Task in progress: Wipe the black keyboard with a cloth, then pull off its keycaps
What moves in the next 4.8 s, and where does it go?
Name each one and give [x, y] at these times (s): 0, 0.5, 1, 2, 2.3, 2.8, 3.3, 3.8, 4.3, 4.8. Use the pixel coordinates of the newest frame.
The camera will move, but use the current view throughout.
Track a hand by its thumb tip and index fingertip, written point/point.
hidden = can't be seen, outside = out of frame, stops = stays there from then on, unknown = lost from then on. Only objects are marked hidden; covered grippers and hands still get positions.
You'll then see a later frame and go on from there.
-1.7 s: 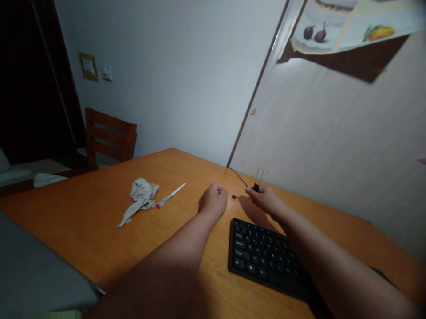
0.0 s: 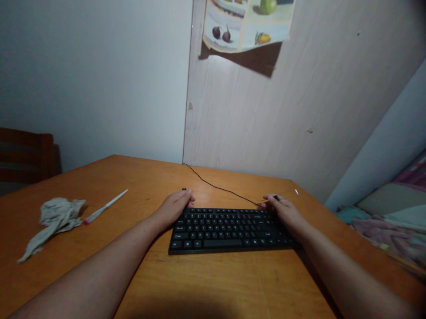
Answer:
black keyboard: [236, 229] [237, 238] [234, 243] stops
wire keycap puller: [277, 198] [282, 208] [252, 182] [201, 197] [201, 199] [197, 200] [201, 199] [200, 201] [198, 200] [203, 197]
left hand: [192, 191]/[194, 202] [192, 190]/[194, 205] [175, 181]/[181, 191] [182, 184]/[188, 195] [183, 184]/[188, 196] [184, 185]/[190, 197] [186, 186]/[191, 198] [187, 186]/[192, 199] [197, 183]/[204, 187] [202, 193]/[204, 200]
right hand: [268, 196]/[263, 198] [272, 204]/[267, 211] [239, 179]/[237, 185] [188, 203]/[194, 207] [189, 205]/[194, 208] [186, 205]/[193, 211] [192, 206]/[195, 212] [192, 208]/[195, 215] [190, 206]/[194, 213] [193, 200]/[195, 208]

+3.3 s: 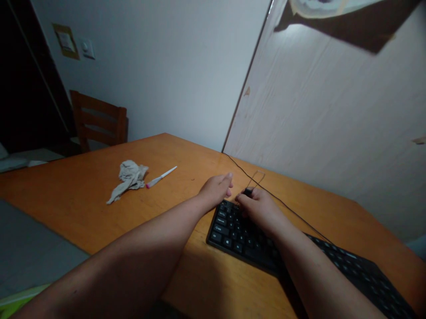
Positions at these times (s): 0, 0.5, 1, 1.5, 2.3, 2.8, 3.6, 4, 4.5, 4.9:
wire keycap puller: [248, 192] [248, 195] [248, 193] [253, 192] [244, 194] [249, 194] [260, 189] [262, 186] [264, 185] [273, 183]
left hand: [231, 174]/[231, 188] [233, 175]/[232, 189] [256, 174]/[258, 181] [255, 187]/[255, 195] [236, 177]/[238, 187] [237, 183]/[239, 193] [238, 181]/[238, 193] [239, 188]/[241, 192] [246, 198]/[245, 197] [241, 198]/[243, 194]
right hand: [237, 197]/[239, 204] [237, 199]/[239, 207] [235, 197]/[238, 205] [240, 191]/[239, 200] [236, 195]/[237, 203] [235, 194]/[237, 201] [246, 192]/[247, 199] [249, 188]/[251, 194] [250, 184]/[251, 191] [260, 180]/[258, 187]

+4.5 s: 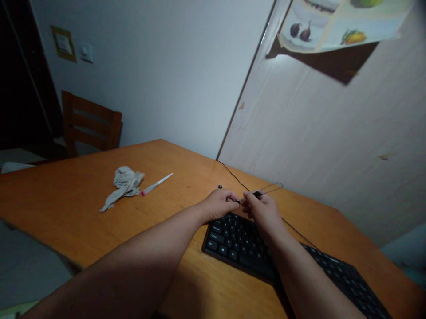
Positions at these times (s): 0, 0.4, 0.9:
wire keycap puller: [257, 194] [265, 192] [248, 198]
right hand: [244, 192]/[246, 199] [254, 189]/[251, 195] [237, 201]/[237, 197]

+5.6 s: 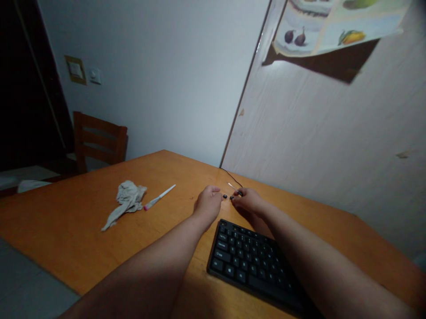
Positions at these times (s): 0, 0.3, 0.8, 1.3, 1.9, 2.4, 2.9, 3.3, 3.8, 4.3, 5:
wire keycap puller: [240, 192] [237, 194] [239, 193] [262, 198] [259, 213] [255, 215] [251, 216] [247, 219] [252, 216] [255, 216] [261, 215]
right hand: [234, 202]/[234, 199] [232, 202]/[232, 201] [232, 202]/[234, 200] [258, 187]/[252, 198] [250, 216]/[251, 219] [247, 220]/[246, 223] [244, 221]/[241, 224] [240, 224]/[238, 226] [243, 217]/[243, 223] [242, 217]/[246, 222] [248, 217]/[252, 222]

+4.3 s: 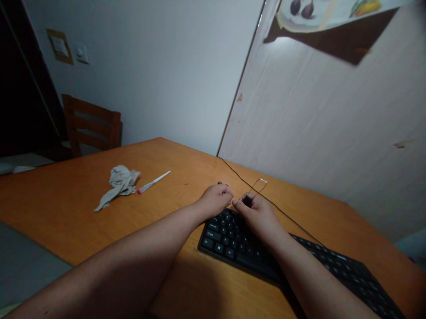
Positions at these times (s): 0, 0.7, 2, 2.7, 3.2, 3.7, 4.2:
wire keycap puller: [247, 201] [253, 200] [250, 200] [260, 194] [264, 194] [256, 200] [249, 206]
black keycap: hidden hidden hidden [240, 201] [236, 197] [234, 193] [237, 195]
left hand: [230, 197]/[232, 199] [230, 199]/[233, 201] [231, 200]/[233, 202] [240, 207]/[241, 204] [239, 203]/[240, 199] [236, 197]/[238, 195] [240, 195]/[242, 198]
right hand: [234, 201]/[238, 207] [240, 202]/[244, 206] [241, 203]/[244, 208] [246, 193]/[247, 202] [248, 189]/[251, 194] [244, 198]/[242, 196] [240, 201]/[237, 196]

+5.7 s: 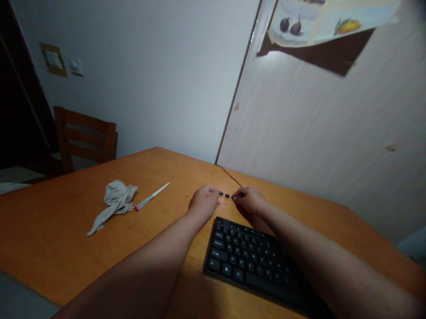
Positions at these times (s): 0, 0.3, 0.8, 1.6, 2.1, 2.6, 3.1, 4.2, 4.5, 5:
wire keycap puller: [241, 194] [240, 195] [242, 194] [239, 193] [238, 193] [251, 188] [280, 195] [261, 214] [259, 215] [256, 215]
left hand: [218, 192]/[218, 195] [218, 192]/[218, 195] [218, 193]/[218, 195] [218, 193]/[218, 195] [218, 193]/[219, 195] [218, 193]/[219, 195] [223, 192]/[224, 195] [234, 201]/[232, 207] stops
right hand: [234, 199]/[235, 199] [234, 199]/[234, 199] [235, 200]/[235, 198] [236, 200]/[235, 198] [236, 200]/[235, 199] [245, 194]/[245, 194] [270, 196]/[261, 200] [250, 214]/[251, 222] [249, 217]/[251, 225] [247, 217]/[247, 226]

